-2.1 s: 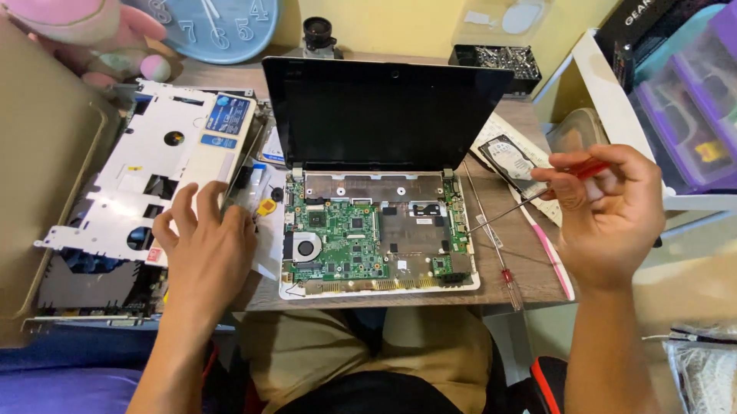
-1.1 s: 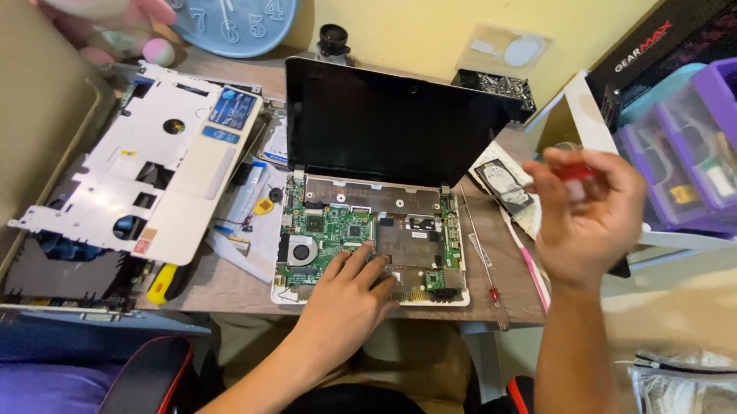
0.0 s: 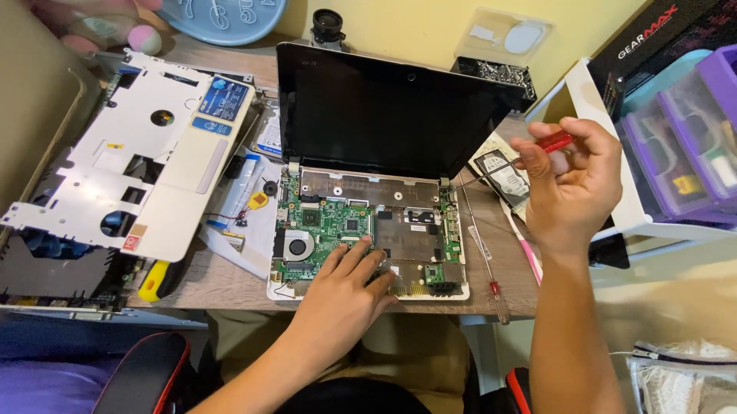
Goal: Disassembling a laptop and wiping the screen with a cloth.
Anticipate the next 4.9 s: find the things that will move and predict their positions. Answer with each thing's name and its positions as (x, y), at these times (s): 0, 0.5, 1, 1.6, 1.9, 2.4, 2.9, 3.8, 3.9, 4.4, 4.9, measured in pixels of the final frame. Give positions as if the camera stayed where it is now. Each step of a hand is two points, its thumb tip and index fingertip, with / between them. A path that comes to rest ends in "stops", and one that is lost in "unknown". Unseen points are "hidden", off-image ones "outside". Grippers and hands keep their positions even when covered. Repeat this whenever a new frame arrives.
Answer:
screwdriver with solid red handle: (521, 159) (508, 135) (513, 139) (517, 133) (523, 127) (512, 118) (520, 113) (534, 114) (536, 116) (582, 188) (503, 231)
left hand: (393, 301)/(389, 275) (392, 300)/(391, 274) (393, 299)/(391, 274) (394, 302)/(394, 274) (397, 292)/(399, 260) (436, 201)/(428, 193) (446, 213)/(436, 185) (443, 195)/(436, 186) (441, 189)/(437, 188) (438, 171)/(431, 179) (414, 183)/(406, 187)
right hand: (529, 141)/(568, 127) (533, 114)/(526, 95) (521, 106)/(527, 93) (517, 118)/(536, 103) (530, 109)/(538, 100) (542, 93)/(529, 78) (511, 111)/(530, 95) (535, 101)/(556, 75) (537, 103)/(560, 77) (618, 189)/(602, 187) (502, 266)/(507, 266)

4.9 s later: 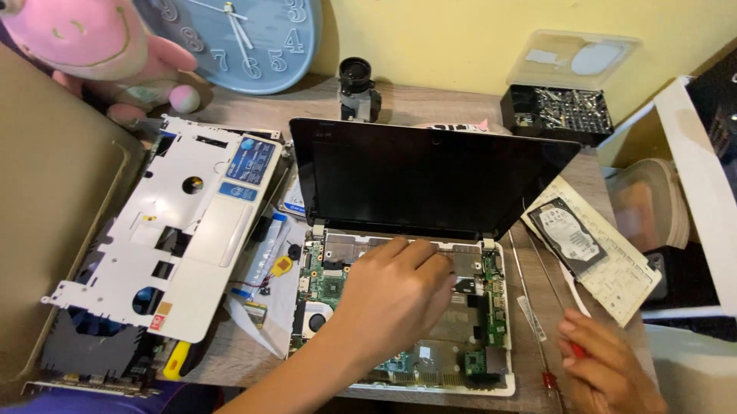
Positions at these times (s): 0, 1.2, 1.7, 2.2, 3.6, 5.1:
screwdriver with solid red handle: (564, 316) (547, 311) stops
left hand: (448, 272)/(438, 277) (323, 318)/(322, 313) (309, 321)/(308, 305) (303, 318)/(303, 304) (302, 321)/(302, 309) unknown
right hand: (561, 359)/(568, 364) (535, 120)/(532, 87) (456, 136)/(445, 135) (445, 159)/(419, 138) (490, 97)/(481, 101) unknown

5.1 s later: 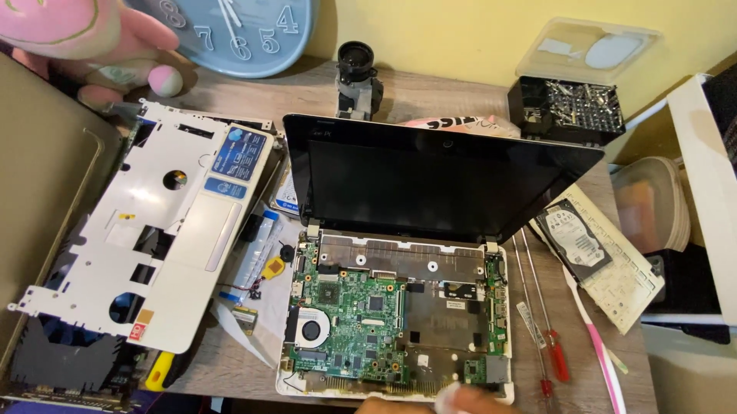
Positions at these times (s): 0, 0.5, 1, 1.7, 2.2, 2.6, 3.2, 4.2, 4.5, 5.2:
white tissue: hidden (447, 350) (427, 353) (439, 347) stops
green motherboard with fan: (349, 324) (349, 324) (352, 330) (369, 331) (368, 331) (373, 334) (316, 303) (205, 211) (212, 216) (197, 214)

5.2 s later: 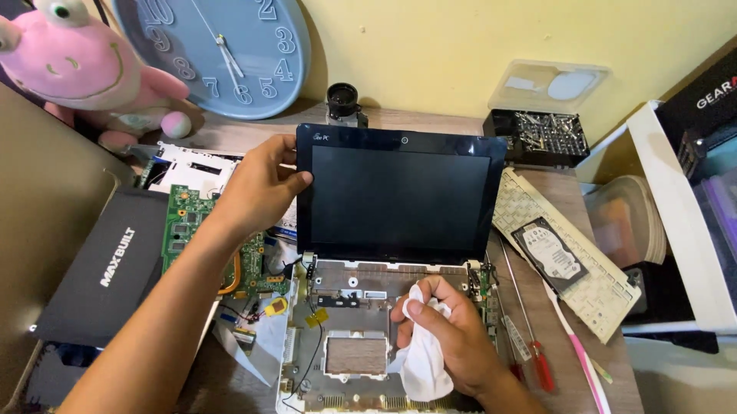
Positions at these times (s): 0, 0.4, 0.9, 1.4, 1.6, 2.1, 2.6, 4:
white tissue: (423, 351) (430, 357) (501, 348) (528, 362) (484, 332) (409, 276) (406, 280) (454, 272)
laptop screen lid: (397, 195) (405, 202) (405, 223) (397, 231) (397, 226) (402, 218) stops
left hand: (305, 176)/(316, 148) (295, 198)/(287, 177) (288, 224)/(286, 193) (282, 237)/(277, 211) (294, 233)/(286, 203) (297, 222)/(302, 197) (299, 222)/(307, 201) (298, 229)/(295, 193)
right hand: (408, 305)/(420, 305) (422, 319)/(418, 307) (513, 326)/(492, 302) (527, 343)/(526, 320) (477, 322)/(475, 299) (416, 289)/(408, 276) (430, 311)/(406, 280) (462, 295)/(451, 277)

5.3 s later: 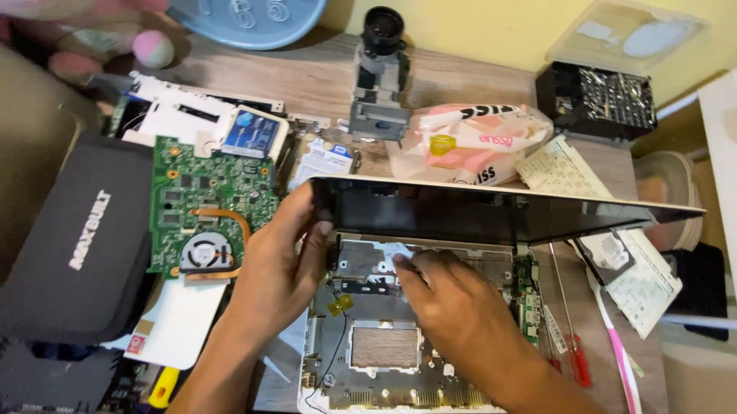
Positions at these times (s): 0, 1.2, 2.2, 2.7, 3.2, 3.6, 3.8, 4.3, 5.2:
white tissue: (395, 253) (465, 258) (450, 294) (505, 312) (557, 329) (630, 291) (628, 289) (620, 282) hidden
laptop screen lid: (478, 212) (490, 223) (469, 249) (440, 245) (433, 238) (417, 234) (417, 232) (416, 232) (431, 234)
narrow green port circuit board: (529, 305) (529, 305) (529, 305) (517, 341) (532, 352) (620, 326) (614, 319) (603, 306) (594, 348)
left hand: (326, 226)/(336, 193) (326, 226)/(329, 198) (317, 236)/(317, 205) (319, 238)/(307, 208) (318, 236)/(305, 205) (315, 235)/(300, 203) (316, 234)/(300, 202) (318, 233)/(301, 198) (311, 238)/(297, 201)
right hand: (431, 296)/(397, 260) (492, 306)/(462, 266) (475, 329)/(470, 323) (508, 318)/(544, 277) (531, 324)/(539, 284) (614, 292)/(632, 298) (603, 280)/(621, 299) (589, 270)/(608, 262) (557, 298)/(567, 275)

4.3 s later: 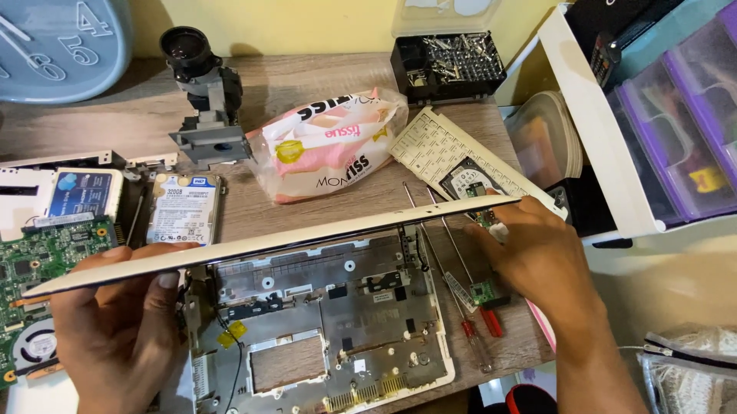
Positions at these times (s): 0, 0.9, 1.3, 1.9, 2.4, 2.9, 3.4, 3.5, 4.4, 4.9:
white tissue: (497, 232) hidden hidden hidden (481, 282) (484, 278) (480, 284) (478, 286) (476, 287) (479, 277)
green motherboard with fan: (37, 293) (37, 293) (37, 293) (37, 293) (37, 293) (37, 293) (37, 293) (37, 293) (78, 294) (47, 309)
laptop screen lid: (282, 246) (307, 241) (342, 238) (373, 241) (400, 209) (404, 193) (387, 206) (385, 208) (391, 207) (404, 195)
narrow green port circuit board: (488, 259) (481, 303) (481, 303) (481, 303) hidden hidden hidden hidden hidden hidden
left hand: (167, 282)/(119, 255) (173, 287)/(136, 255) (170, 288)/(144, 258) (157, 293)/(115, 242) (182, 318)/(169, 262) (204, 308)/(179, 257) (185, 314)/(175, 260) (181, 318)/(165, 258) (37, 306)/outside outside
right hand: (469, 229)/(486, 216) (449, 264)/(455, 239) (432, 234)/(427, 203) (489, 229)/(489, 211) (498, 233)/(510, 198) (496, 227)/(502, 209) (497, 239)/(501, 199) (498, 243)/(500, 200) (486, 238)/(512, 175) (488, 225)/(497, 211)

